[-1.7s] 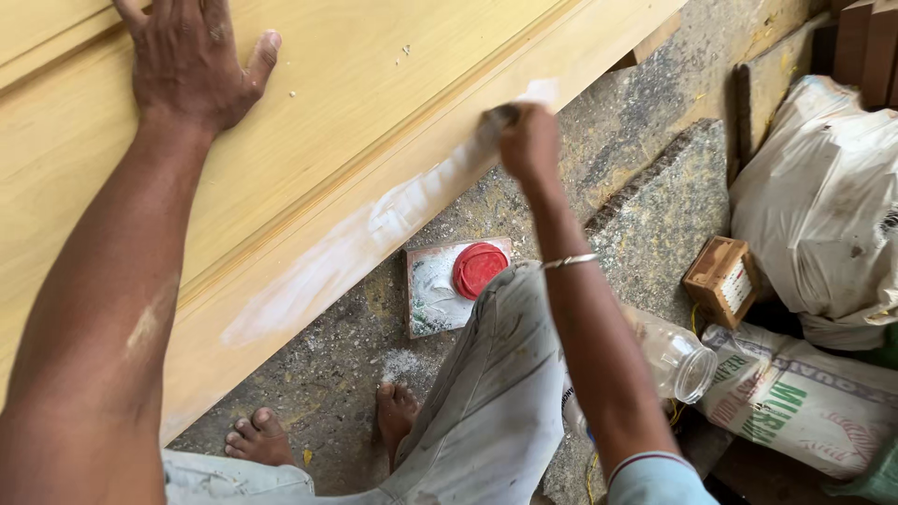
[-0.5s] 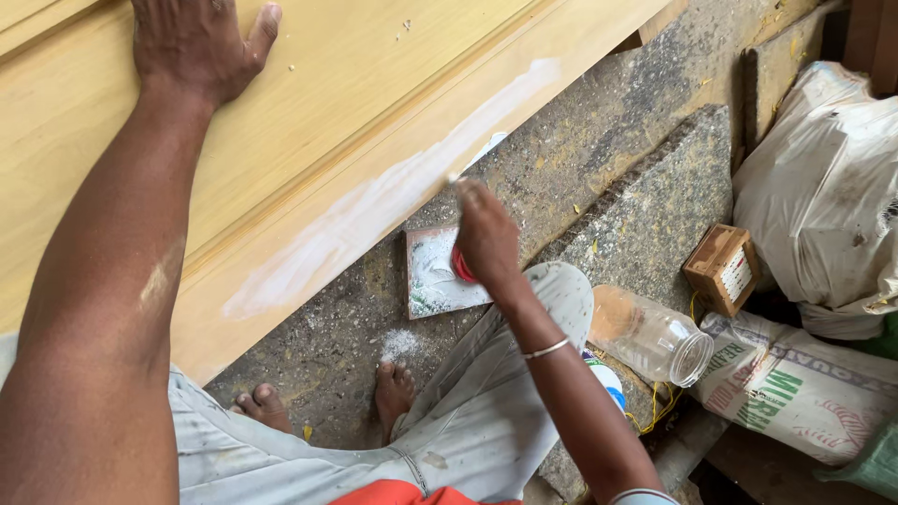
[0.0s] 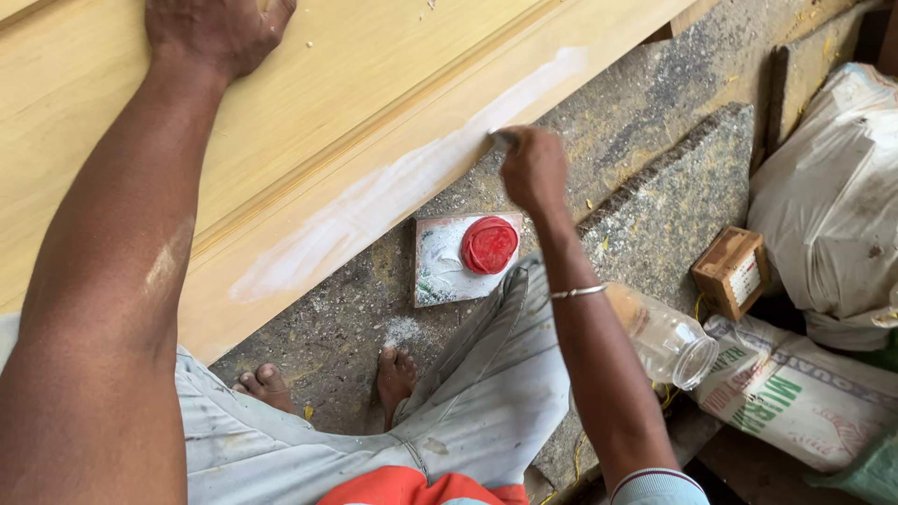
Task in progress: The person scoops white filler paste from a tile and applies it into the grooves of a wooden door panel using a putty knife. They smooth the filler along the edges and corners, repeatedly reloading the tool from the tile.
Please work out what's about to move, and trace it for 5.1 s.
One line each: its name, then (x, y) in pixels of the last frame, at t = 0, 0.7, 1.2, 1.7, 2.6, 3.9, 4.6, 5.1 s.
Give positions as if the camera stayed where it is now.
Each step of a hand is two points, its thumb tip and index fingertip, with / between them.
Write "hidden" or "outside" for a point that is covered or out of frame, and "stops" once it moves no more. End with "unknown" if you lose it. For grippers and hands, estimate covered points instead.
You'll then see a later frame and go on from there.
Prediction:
flat metal putty knife: (502, 137) (572, 95) (542, 81) (493, 105) (553, 46) (568, 125) (636, 144) (537, 290)
left hand: (292, 7)/outside (291, 7)/outside (292, 11)/outside (290, 14)/outside (293, 19)/outside (287, 23)/outside (290, 7)/outside outside
right hand: (507, 142)/(492, 139) (559, 94)/(556, 89) (548, 84)/(532, 81) (490, 103)/(485, 100) (559, 39)/(556, 60) (566, 119)/(563, 123) (643, 136)/(643, 132) (551, 292)/(550, 287)

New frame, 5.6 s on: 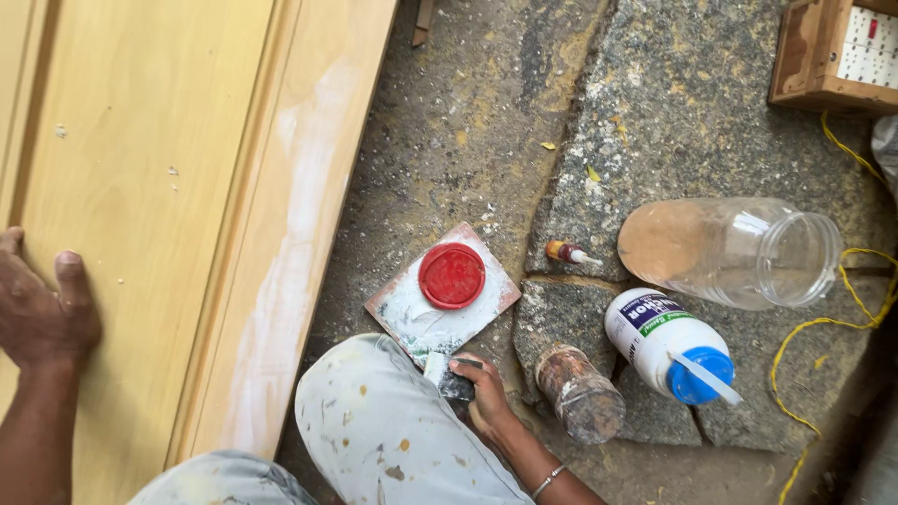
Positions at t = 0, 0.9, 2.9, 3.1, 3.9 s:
flat metal putty knife: (448, 375) (481, 180) (430, 240) (428, 265) (426, 136)
right hand: (456, 369)/(454, 363) (490, 166)/(488, 161) (445, 242)/(420, 239) (436, 262)/(424, 258) (425, 142)/(423, 131)

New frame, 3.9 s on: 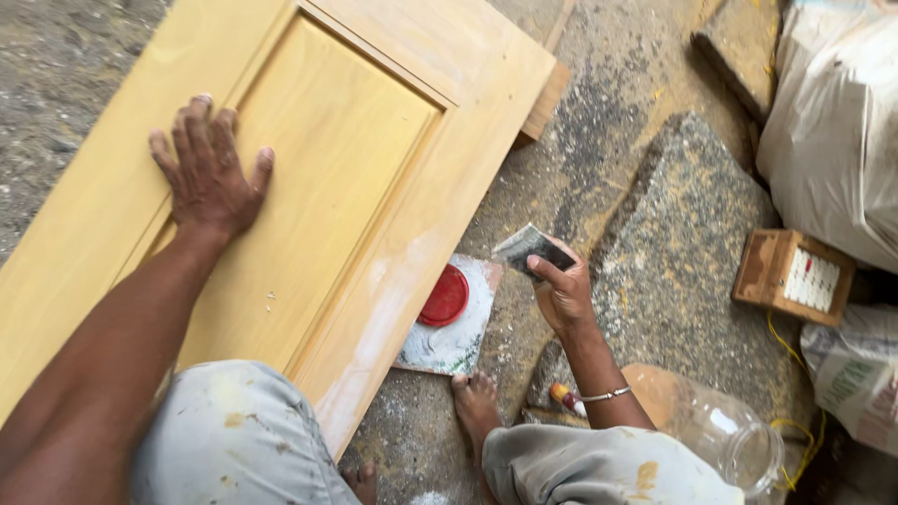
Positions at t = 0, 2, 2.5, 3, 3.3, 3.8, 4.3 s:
flat metal putty knife: (530, 252) (455, 222) (475, 181) (492, 148) (496, 136) (529, 108) (537, 83)
right hand: (530, 258)/(527, 247) (457, 215)/(450, 220) (478, 174)/(465, 182) (503, 146)/(490, 156) (510, 133)/(494, 143) (529, 94)/(516, 110) (545, 66)/(528, 86)

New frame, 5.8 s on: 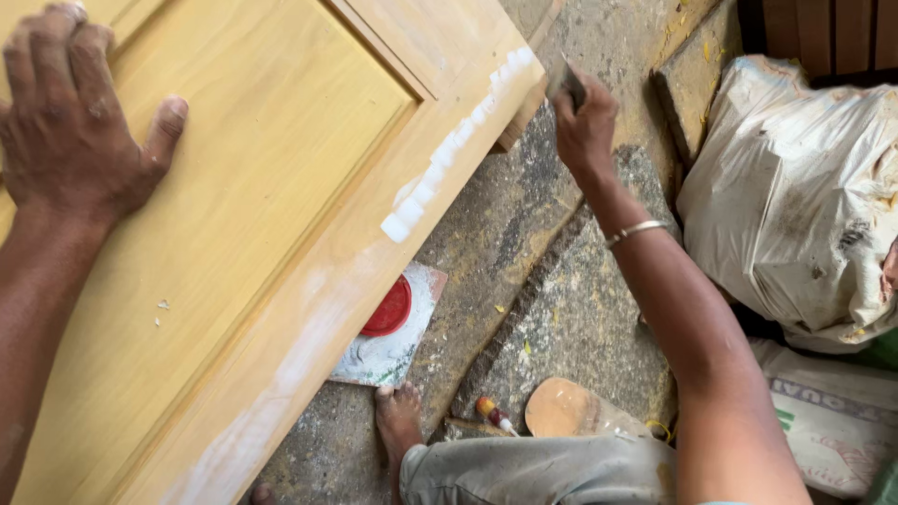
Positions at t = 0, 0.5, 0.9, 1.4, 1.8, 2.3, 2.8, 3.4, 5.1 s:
flat metal putty knife: (565, 83) (509, 145) (546, 65) (524, 125) (543, 65) (564, 55) (514, 124) (553, 50) (342, 281)
left hand: (161, 117)/(92, 66) (155, 113)/(85, 63) (153, 119)/(90, 65) (160, 121)/(85, 70) (148, 121)/(92, 65) (156, 120)/(97, 63) (154, 121)/(92, 78) (164, 123)/(93, 68) (162, 131)/(76, 89)
right hand: (561, 80)/(559, 100) (521, 144)/(519, 154) (561, 61)/(548, 81) (526, 115)/(523, 128) (551, 79)/(543, 76) (579, 52)/(568, 68) (516, 120)/(504, 133) (571, 54)/(543, 45) (356, 269)/(345, 273)

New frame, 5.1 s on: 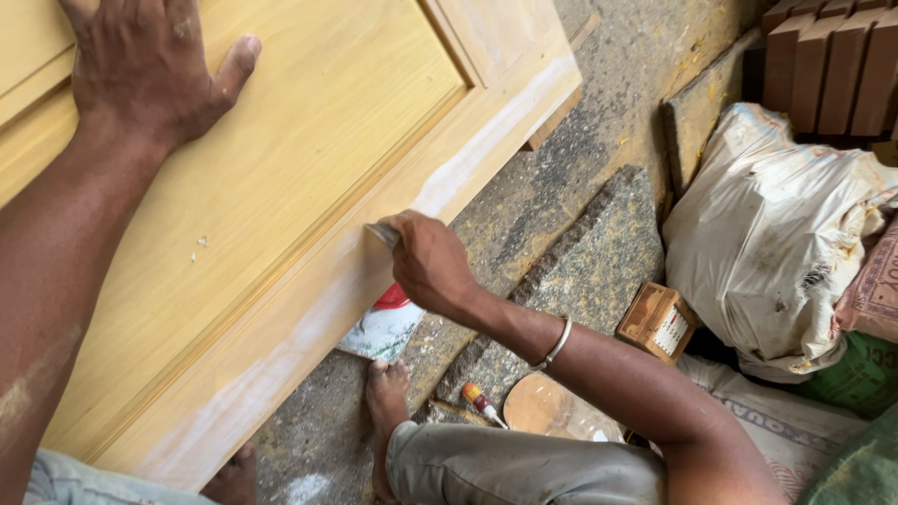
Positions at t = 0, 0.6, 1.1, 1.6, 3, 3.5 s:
flat metal putty knife: (383, 234) (512, 131) (516, 93) (578, 49) (514, 84) (572, 54)
left hand: (245, 57)/(170, 1) (248, 55)/outside unknown
right hand: (400, 224)/(385, 229) (530, 113)/(512, 117) (531, 90)/(511, 101) (587, 48)/(588, 74) (520, 77)/(513, 97) (571, 52)/(561, 40)

